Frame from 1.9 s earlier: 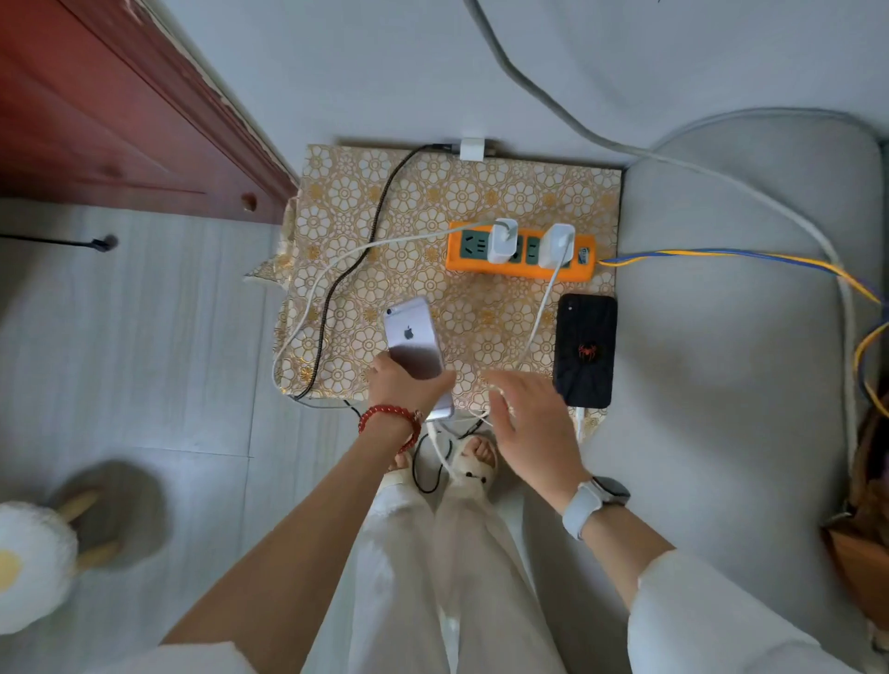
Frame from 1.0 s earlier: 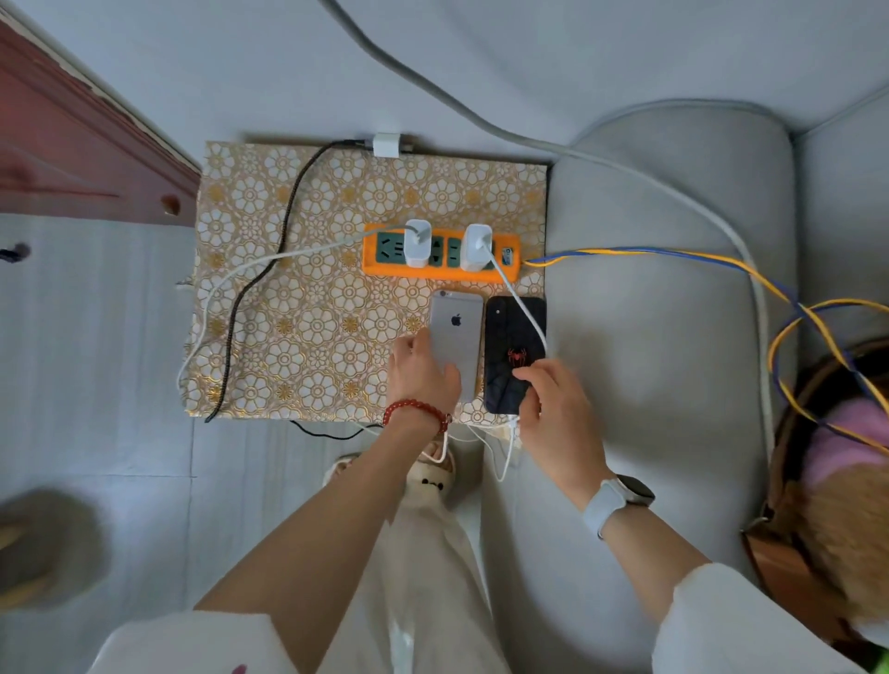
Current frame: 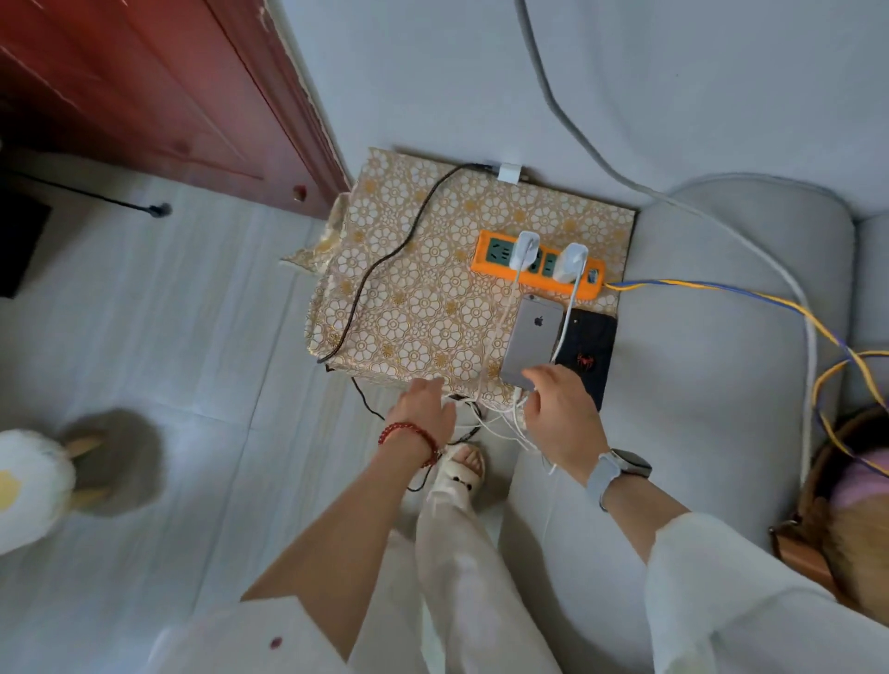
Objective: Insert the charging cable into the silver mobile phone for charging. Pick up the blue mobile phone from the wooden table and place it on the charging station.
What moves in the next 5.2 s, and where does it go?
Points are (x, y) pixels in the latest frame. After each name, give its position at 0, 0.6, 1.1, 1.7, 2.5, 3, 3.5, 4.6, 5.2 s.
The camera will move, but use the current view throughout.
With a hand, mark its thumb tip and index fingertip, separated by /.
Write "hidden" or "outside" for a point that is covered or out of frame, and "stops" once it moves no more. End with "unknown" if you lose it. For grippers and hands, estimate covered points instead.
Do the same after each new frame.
long white charging cable: (476, 396) hidden hidden hidden hidden hidden hidden hidden (471, 340)
white charging cable: (554, 361) hidden hidden hidden hidden hidden hidden hidden (569, 382)
left hand: (448, 399)/(437, 374) outside unknown
right hand: (534, 389)/(527, 371) outside unknown

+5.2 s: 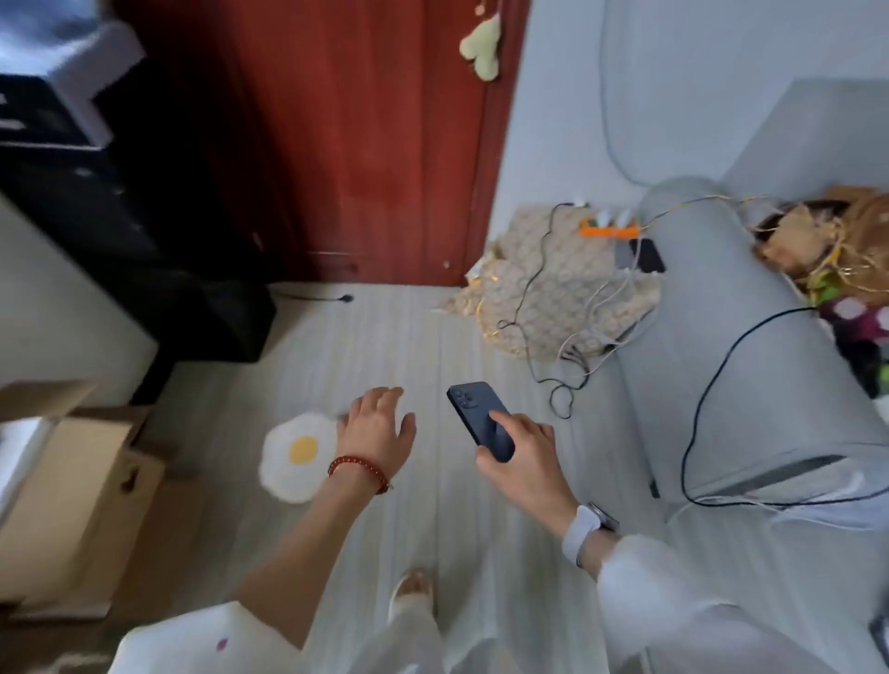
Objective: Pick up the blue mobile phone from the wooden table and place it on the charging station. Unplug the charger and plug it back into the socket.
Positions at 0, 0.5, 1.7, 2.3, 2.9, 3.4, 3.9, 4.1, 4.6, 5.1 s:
blue phone: (485, 420) (605, 280) (570, 250) stops
white cube charger: (579, 203) (579, 203) (579, 203) (572, 214) (592, 222) (592, 224) (594, 222) (602, 214) (612, 217) (610, 225)
black braided charging cable: (517, 320) (517, 320) (523, 305) (527, 307) (554, 313) (552, 308) (549, 308) (559, 303) (570, 309) (557, 310)
left hand: (406, 413)/(397, 387) (544, 270)/(539, 267) (540, 242)/(533, 243) (544, 226)/(546, 228) (568, 227)/(569, 228) (568, 224)/(568, 226) (563, 227)/(564, 228) (572, 220)/(572, 221) (592, 225)/(593, 226) (590, 228)/(590, 228)
right hand: (482, 445)/(490, 409) (602, 290)/(610, 279) (562, 254)/(575, 243) (573, 195)/(571, 197) (600, 203)/(604, 206) (600, 204)/(603, 205) (601, 205)/(603, 202) (608, 195)/(613, 201) (620, 198)/(626, 202) (619, 206)/(624, 213)

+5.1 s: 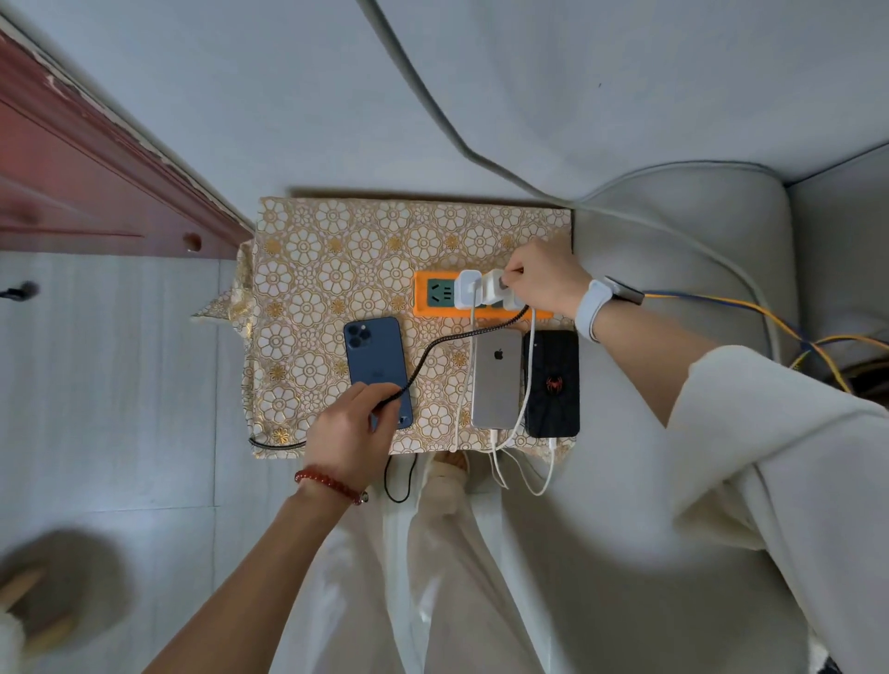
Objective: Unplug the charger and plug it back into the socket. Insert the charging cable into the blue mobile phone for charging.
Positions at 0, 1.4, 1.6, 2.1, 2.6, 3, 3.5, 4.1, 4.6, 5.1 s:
black braided charging cable: (389, 400) (381, 391) (379, 398) (364, 411) (244, 491) (202, 452) (216, 479) (74, 509) (150, 437) (21, 489)
left hand: (389, 401)/(396, 390) (381, 390)/(385, 380) (380, 396)/(384, 383) (350, 416)/(354, 403) (224, 507)/(230, 514) (192, 514)/(202, 530) (193, 537)/(195, 556) (94, 503)/(90, 517) (170, 554)/(184, 506) outside
right hand: (512, 271)/(520, 294) (504, 281)/(508, 293) (503, 286)/(507, 295) (383, 397)/(369, 382) (286, 458)/(294, 459) (329, 397)/(296, 368) (313, 365)/(306, 335) (227, 569)/(204, 510) (204, 490)/(202, 505) (222, 560)/(235, 598)

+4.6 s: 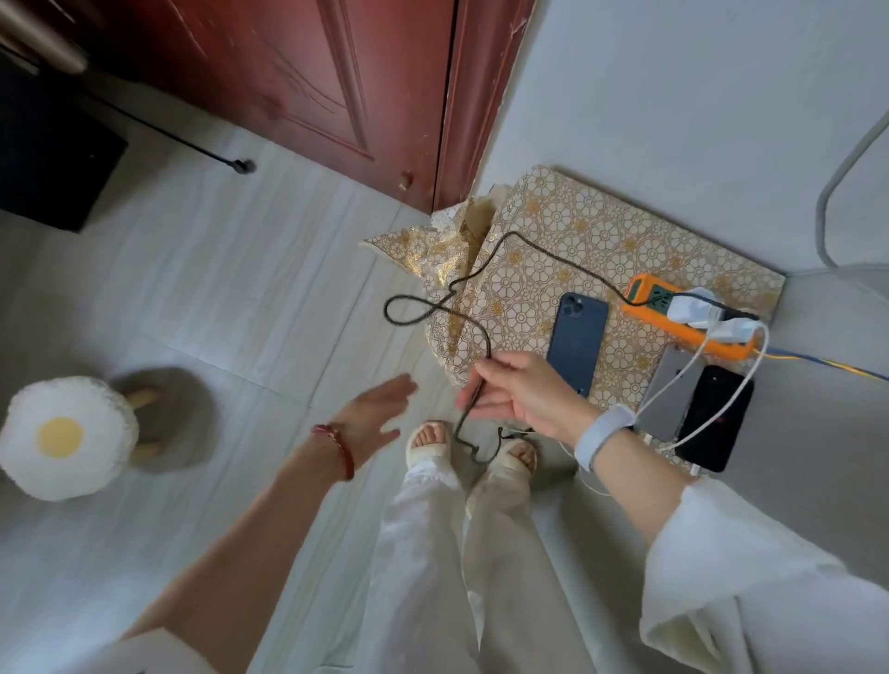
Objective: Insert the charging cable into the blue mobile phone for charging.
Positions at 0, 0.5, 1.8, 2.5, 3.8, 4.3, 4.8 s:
blue phone: (575, 346) (575, 346) (575, 346) (575, 346) (575, 346) (575, 346) (551, 365)
black braided charging cable: (451, 310) (360, 306) (301, 396) (429, 338) (443, 326) (480, 280) (483, 282)
left hand: (409, 408)/(414, 378) (326, 311)/(338, 312) (326, 416)/(326, 415) (452, 447)/(469, 451) (464, 450)/(471, 451) (515, 365)/(525, 357) (545, 357)/(537, 363)
right hand: (472, 368)/(466, 379) (456, 430)/(457, 463) (498, 403)/(494, 403) (505, 381)/(484, 386) (514, 380)/(516, 396) (578, 386)/(569, 392) (570, 380)/(566, 387)

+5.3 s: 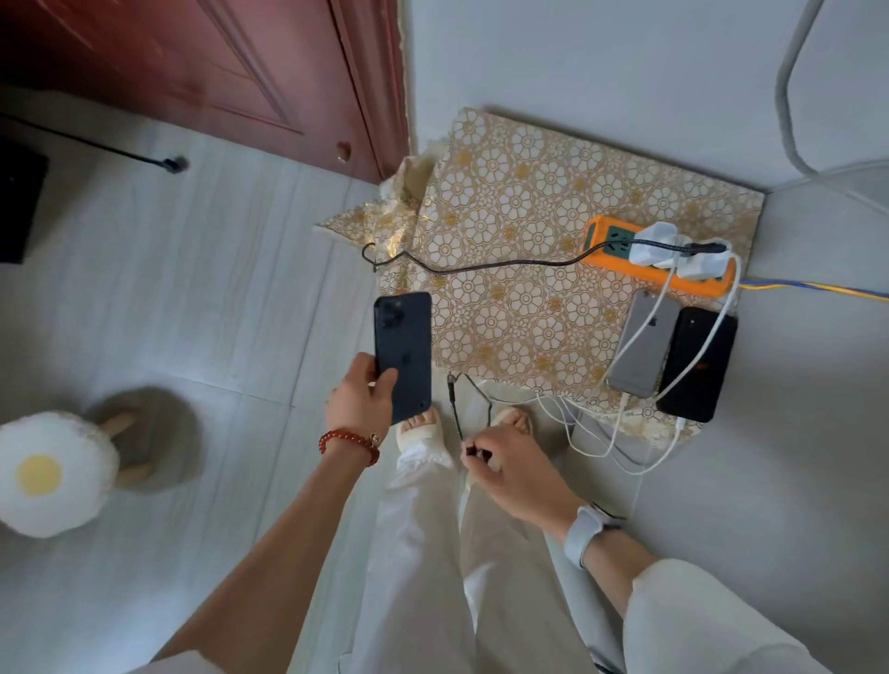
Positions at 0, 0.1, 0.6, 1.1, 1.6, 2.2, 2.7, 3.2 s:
blue phone: (404, 357) (371, 341) (361, 336) (369, 338) (385, 336) (511, 365) (523, 323) (526, 322)
left hand: (387, 367)/(381, 378) (361, 356)/(354, 369) (355, 345)/(351, 358) (360, 347)/(361, 354) (376, 348)/(377, 350) (492, 365)/(497, 365) (488, 359)/(495, 309) (494, 358)/(494, 305)
right hand: (468, 456)/(476, 465) (470, 436)/(475, 438) (430, 386)/(409, 381) (421, 378)/(424, 390) (427, 395)/(410, 411) (526, 370)/(522, 360) (551, 347)/(535, 339) (550, 346)/(542, 324)

